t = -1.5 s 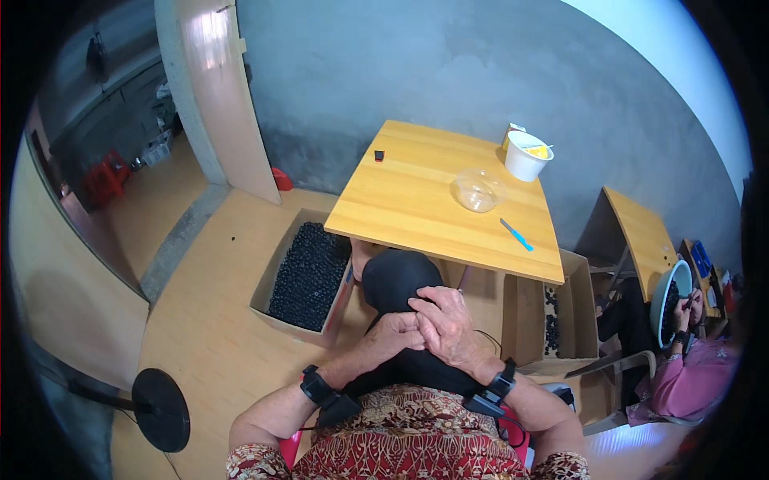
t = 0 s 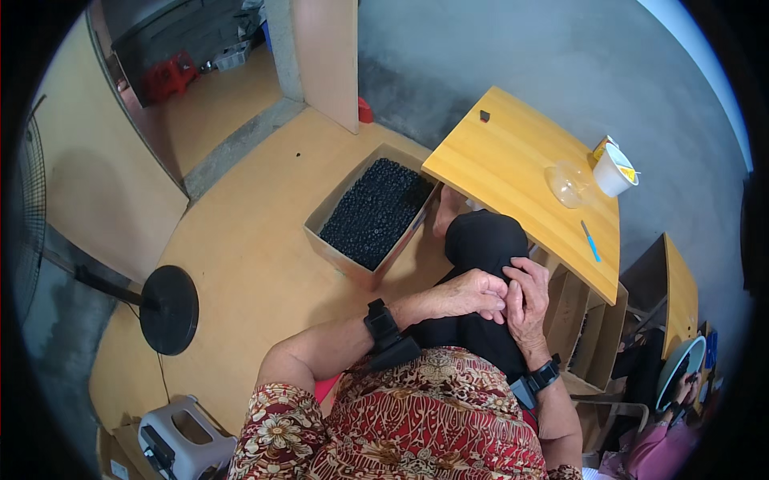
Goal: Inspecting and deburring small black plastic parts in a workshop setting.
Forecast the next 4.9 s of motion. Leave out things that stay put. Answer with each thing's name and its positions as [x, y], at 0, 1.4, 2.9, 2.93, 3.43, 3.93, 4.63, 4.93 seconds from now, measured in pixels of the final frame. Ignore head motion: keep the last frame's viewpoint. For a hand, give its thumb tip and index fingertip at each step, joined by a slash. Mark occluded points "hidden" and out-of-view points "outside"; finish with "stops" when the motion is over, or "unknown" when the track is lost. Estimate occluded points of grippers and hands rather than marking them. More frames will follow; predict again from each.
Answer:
left hand: [504, 303]/[508, 310] [447, 287]/[442, 277] [455, 304]/[445, 279] [454, 305]/[444, 280] [451, 303]/[436, 289] [394, 254]/[387, 255] [375, 245]/[369, 243] [303, 193]/[307, 200]
right hand: [514, 284]/[508, 272] [506, 284]/[506, 273] [514, 289]/[510, 276] [514, 288]/[510, 276] [514, 287]/[509, 276] [517, 237]/[525, 212] [522, 244]/[526, 213] [521, 244]/[526, 214]

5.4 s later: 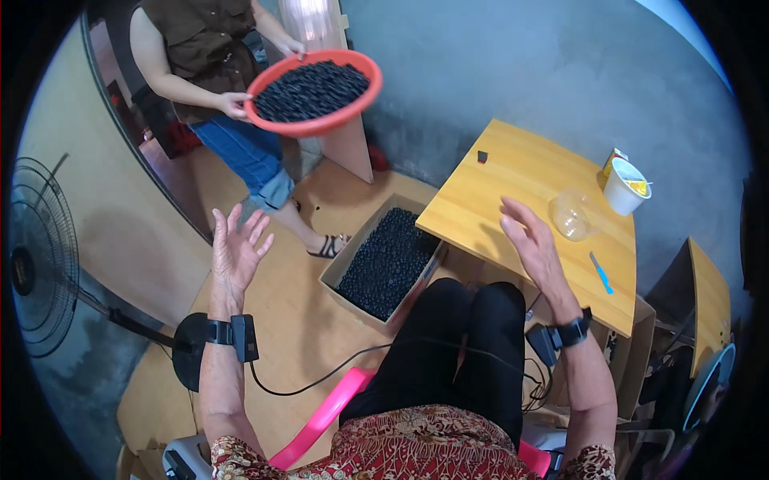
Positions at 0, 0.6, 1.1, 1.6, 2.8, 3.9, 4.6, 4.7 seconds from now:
red plastic basin of black parts: [312, 92] [467, 173] [479, 187] [475, 184] [480, 203] [486, 209] stops
handful of small black plastic parts: hidden hidden hidden hidden [374, 283] [365, 213] [370, 208] [370, 208]
left hand: [214, 209]/[244, 204] [407, 179]/[410, 186] [425, 205]/[415, 191] [434, 228]/[423, 213] [379, 282]/[381, 281] [361, 206]/[367, 202] stops
right hand: [506, 223]/[507, 203] [518, 206]/[517, 206] [536, 228]/[537, 227] [553, 235]/[553, 220] [580, 247]/[583, 241] stops

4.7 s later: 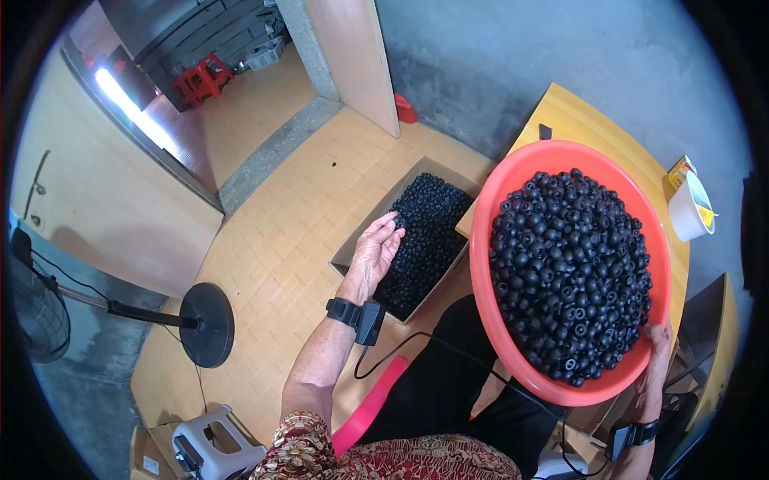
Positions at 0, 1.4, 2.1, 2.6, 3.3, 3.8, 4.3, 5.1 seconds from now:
red plastic basin of black parts: [570, 274] [569, 273] [567, 273] [568, 274] [575, 287] [573, 294] [573, 280] [567, 267]
handful of small black plastic parts: [398, 223] [399, 237] [402, 242] [401, 244] hidden hidden hidden hidden
left hand: [388, 221]/[393, 213] [396, 230]/[402, 221] [393, 231]/[404, 230] [393, 232]/[404, 233] [414, 268]/[413, 254] [409, 299]/[413, 295] [405, 256]/[396, 245] [430, 193]/[435, 193]
right hand: [651, 327]/[652, 307] [653, 325]/[652, 315] [653, 324]/[653, 316] [653, 325]/[652, 315] [658, 340]/[657, 324] [659, 346]/[659, 328] [655, 334]/[656, 316] [638, 318]/[639, 293]

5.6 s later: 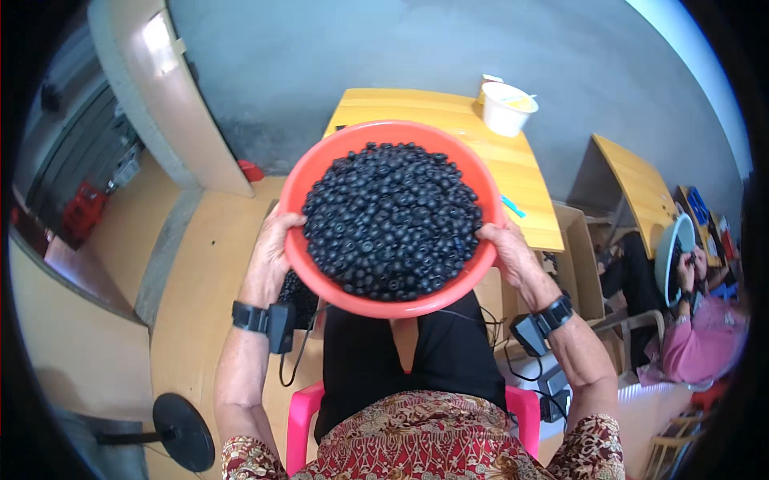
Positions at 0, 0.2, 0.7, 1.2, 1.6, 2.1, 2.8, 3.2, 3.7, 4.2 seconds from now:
blue-handled knife: [511, 205] [511, 205] [511, 205] [511, 205] [511, 205] [515, 190] [503, 267] [487, 287] [466, 311] [472, 288]
left hand: [304, 221]/[306, 192] [303, 231]/[306, 199] [306, 242]/[305, 208] [307, 243]/[307, 212] [295, 198]/[291, 174] [383, 193]/[390, 179] [420, 203]/[428, 189] [421, 197]/[432, 189] [415, 204]/[424, 198] [410, 202]/[419, 195]
right hand: [479, 232]/[473, 206] [480, 241]/[476, 208] [480, 255]/[479, 225] [482, 245]/[487, 221] [496, 158]/[501, 148] [505, 166]/[507, 165] [450, 200]/[456, 186] [437, 210]/[442, 187] [436, 225]/[427, 190] [450, 219]/[446, 187]

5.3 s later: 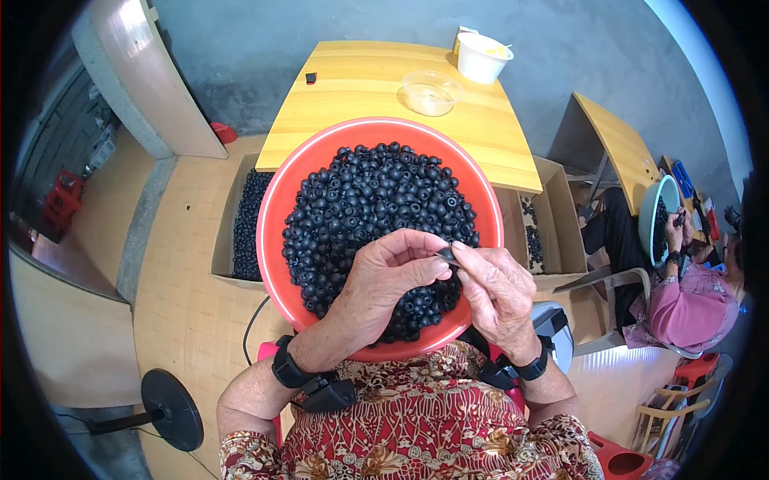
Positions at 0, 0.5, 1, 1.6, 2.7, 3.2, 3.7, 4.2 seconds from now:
blue-handled knife: [454, 259] [456, 264] [453, 264] [489, 227] [456, 289] [456, 275] stops
left hand: [438, 266]/[442, 245] [432, 266]/[437, 246] [431, 265]/[436, 253] [432, 270]/[433, 259] [429, 270]/[429, 261] [421, 263]/[425, 251] [426, 268]/[431, 256] [427, 273]/[431, 266]
right hand: [461, 274]/[456, 247] [467, 278]/[461, 250] [465, 279]/[458, 250] [486, 244]/[491, 216] [451, 290]/[448, 258] [450, 284]/[455, 250] [449, 281]/[456, 247] [450, 275]/[454, 246]

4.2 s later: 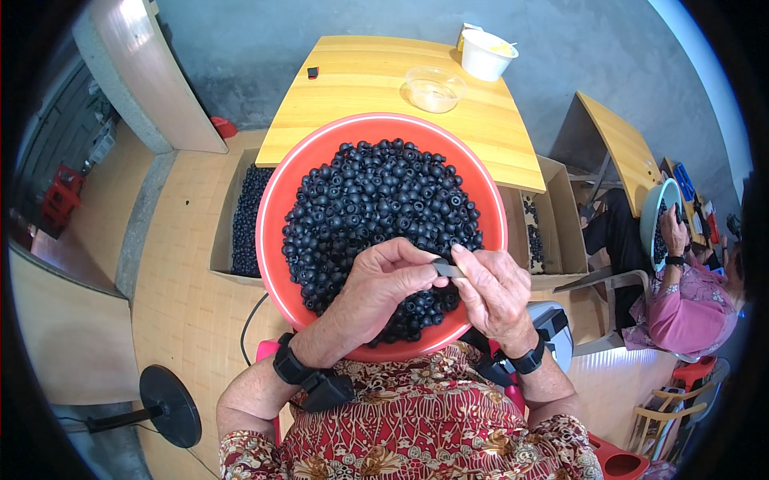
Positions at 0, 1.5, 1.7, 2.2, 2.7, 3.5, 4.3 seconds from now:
blue-handled knife: [455, 271] [519, 230] [515, 229] [508, 225] [507, 231] [447, 258] [446, 283]
left hand: [431, 273]/[435, 265] [255, 221]/[249, 205] [290, 255]/[264, 214] [286, 267]/[261, 230] [298, 260]/[275, 210] [384, 281]/[386, 262] [409, 272]/[413, 256]
right hand: [454, 275]/[459, 245] [512, 225]/[516, 208] [502, 223]/[508, 208] [497, 217]/[502, 202] [498, 222]/[502, 206] [432, 268]/[426, 246] [434, 284]/[426, 256]

